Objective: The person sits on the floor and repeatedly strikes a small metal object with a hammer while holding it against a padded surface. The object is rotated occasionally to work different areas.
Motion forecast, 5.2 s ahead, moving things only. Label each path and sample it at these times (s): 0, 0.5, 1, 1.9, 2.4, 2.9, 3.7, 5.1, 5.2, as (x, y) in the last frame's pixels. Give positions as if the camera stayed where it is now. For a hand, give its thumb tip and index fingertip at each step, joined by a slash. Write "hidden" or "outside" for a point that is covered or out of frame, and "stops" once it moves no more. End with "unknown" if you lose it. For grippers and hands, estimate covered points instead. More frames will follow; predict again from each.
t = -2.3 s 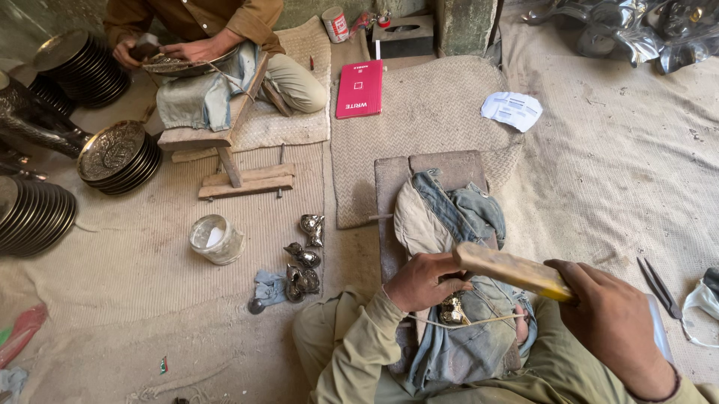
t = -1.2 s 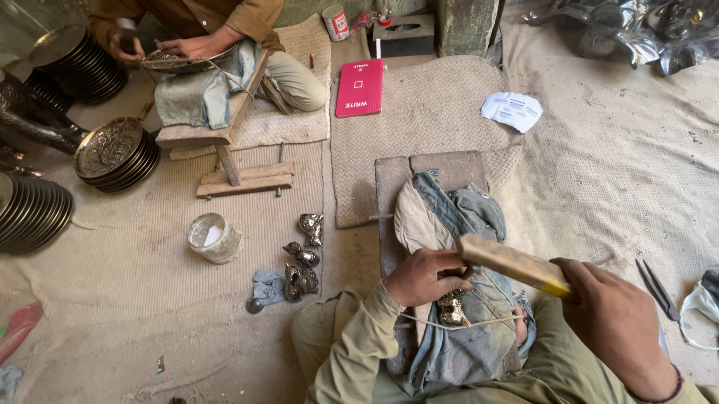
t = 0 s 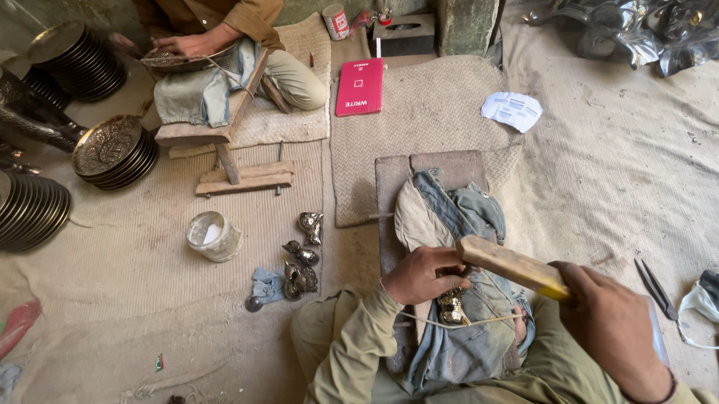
wooden mallet stick with yellow handle: (528, 273) (543, 258) (547, 251) (559, 254) (521, 263) (537, 276) (499, 284) (534, 239) (545, 222)
small metal chisel: (462, 274) (464, 264) (464, 267) (464, 269) (462, 269) (432, 252) hidden (466, 243) (465, 241)
left hand: (470, 287)/(473, 267) (469, 281)/(473, 260) (468, 284)/(475, 258) (467, 284)/(474, 260) (469, 284)/(469, 265) (445, 259)/(442, 250) (454, 315)/(451, 293) (470, 262)/(467, 231) (470, 262)/(466, 232)
right hand: (564, 293)/(558, 273) (552, 280)/(555, 254) (552, 277)/(553, 255) (551, 276)/(558, 261) (559, 284)/(552, 261) (553, 299)/(555, 278) (504, 309)/(512, 293) (559, 255)/(550, 222) (556, 251)/(556, 210)

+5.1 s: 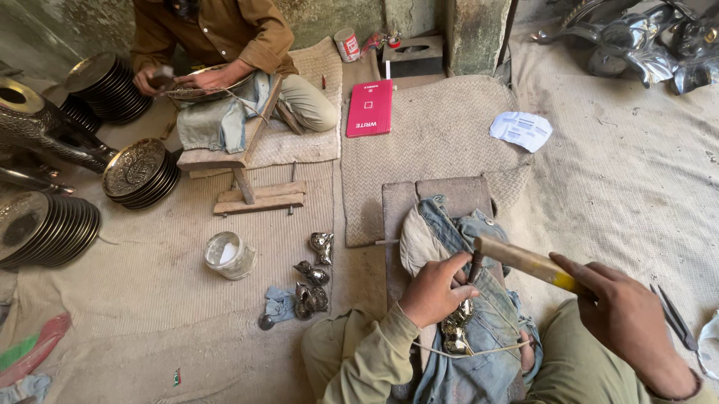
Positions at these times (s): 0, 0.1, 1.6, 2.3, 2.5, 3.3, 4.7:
wooden mallet stick with yellow handle: (545, 268) (554, 252) (549, 269) (542, 282) (532, 295) (542, 264) (544, 263)
right hand: (571, 285)/(561, 252) (567, 283)/(566, 241) (561, 292)/(559, 258) (570, 310)/(557, 274) (561, 316)/(540, 281) (575, 285)/(560, 253) (577, 293)/(562, 251)

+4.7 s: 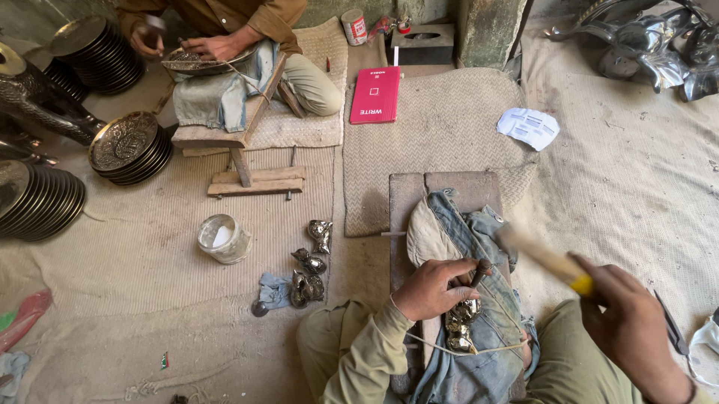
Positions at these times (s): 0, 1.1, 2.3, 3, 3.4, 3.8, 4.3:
wooden mallet stick with yellow handle: (554, 264) (547, 281) (528, 257) stops
small metal chisel: (477, 277) (477, 282) (457, 272) stops
left hand: (482, 299)/(489, 269) (476, 301)/(483, 275) (467, 290)/(465, 268) (468, 292)/(468, 268) (468, 293)/(470, 268) (468, 292)/(469, 269) (465, 296)/(466, 277)
right hand: (585, 296)/(574, 253) (592, 299)/(571, 267) (564, 262)/(535, 240) (566, 264)/(541, 239) (565, 265)/(540, 235) (568, 264)/(537, 240) (567, 264)/(535, 238)

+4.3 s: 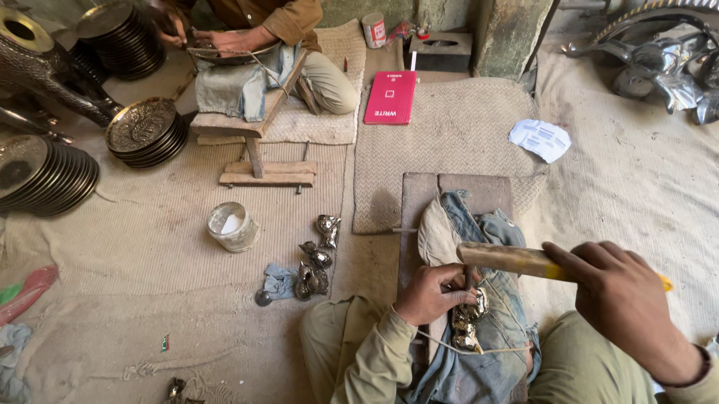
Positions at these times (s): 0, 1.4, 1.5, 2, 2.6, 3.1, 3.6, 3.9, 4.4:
wooden mallet stick with yellow handle: (541, 265) (535, 303) (546, 286) (554, 255) (550, 254) (556, 268) (550, 255) (555, 268) (531, 249)
small metal chisel: (469, 278) (460, 276) (463, 277) (467, 276) (467, 276) (469, 278) (467, 276) (470, 280) (454, 276)
left hand: (475, 298)/(476, 280) (478, 290)/(464, 279) (478, 291)/(465, 279) (482, 288)/(469, 279) (483, 289)/(470, 274) (485, 289)/(472, 273) (484, 290)/(475, 272) (483, 290)/(474, 274) (476, 289)/(461, 281)
right hand: (579, 272)/(548, 245) (559, 323)/(536, 281) (564, 304)/(558, 258) (580, 278)/(560, 231) (581, 274)/(555, 230) (582, 283)/(539, 242) (581, 275)/(550, 232) (580, 283)/(542, 244) (565, 269)/(532, 227)

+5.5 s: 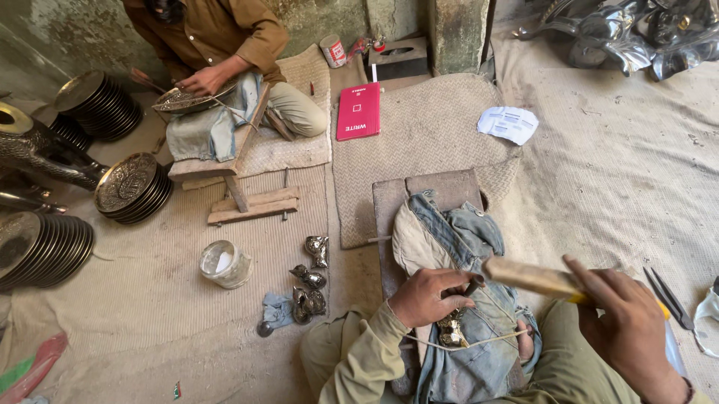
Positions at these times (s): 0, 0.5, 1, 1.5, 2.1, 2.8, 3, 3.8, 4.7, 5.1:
wooden mallet stick with yellow handle: (559, 286) (573, 285) (558, 292) (562, 293) (559, 292) (531, 295) (551, 254) (549, 264) (532, 280) (492, 243)
small metal chisel: (470, 288) (471, 291) (471, 292) (472, 293) (472, 294) (456, 277) (456, 273) (466, 278) (430, 284) (437, 282)
left hand: (474, 306)/(478, 276) (475, 308)/(482, 280) (476, 310)/(483, 280) (475, 310)/(482, 284) (474, 307)/(487, 286) (466, 292)/(465, 272) (466, 292)/(464, 270) (473, 296)/(474, 272) (453, 292)/(439, 281) (455, 293)/(443, 281)
right hand: (584, 302)/(569, 257) (571, 297)/(580, 261) (577, 308)/(560, 269) (582, 314)/(566, 267) (575, 305)/(560, 267) (550, 307)/(528, 275) (553, 276)/(559, 239) (568, 283)/(555, 241) (557, 285)/(511, 253) (523, 256)/(480, 218)

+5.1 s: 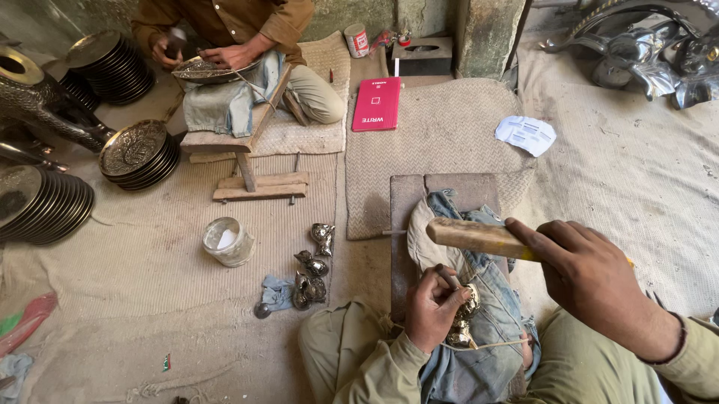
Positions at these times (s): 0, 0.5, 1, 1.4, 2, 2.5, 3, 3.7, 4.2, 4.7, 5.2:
wooden mallet stick with yellow handle: (517, 244) (534, 254) (527, 245) (531, 246) (536, 253) (550, 275) (568, 307) (600, 336) (562, 312) (540, 291) (537, 295)
small metal chisel: (449, 279) (452, 280) (450, 280) (451, 279) (453, 280) (458, 275) (492, 290) (495, 303) (492, 299) (481, 288) (457, 284)
left hand: (467, 292)/(455, 280) (469, 293)/(457, 277) (468, 294)/(459, 277) (469, 293)/(459, 275) (469, 293)/(460, 276) (468, 288)/(466, 265) (484, 308)/(503, 281) (485, 315)/(507, 295) (483, 314)/(499, 293) (481, 308)/(491, 287) (472, 300)/(464, 289)
right hand: (546, 260)/(508, 217) (557, 258)/(494, 233) (546, 243)/(506, 219) (553, 243)/(505, 224) (554, 250)/(510, 233) (562, 302)/(563, 264) (555, 331)/(571, 304) (572, 323)/(595, 314) (573, 332)/(576, 307) (570, 317)/(570, 297) (558, 319)/(560, 293)

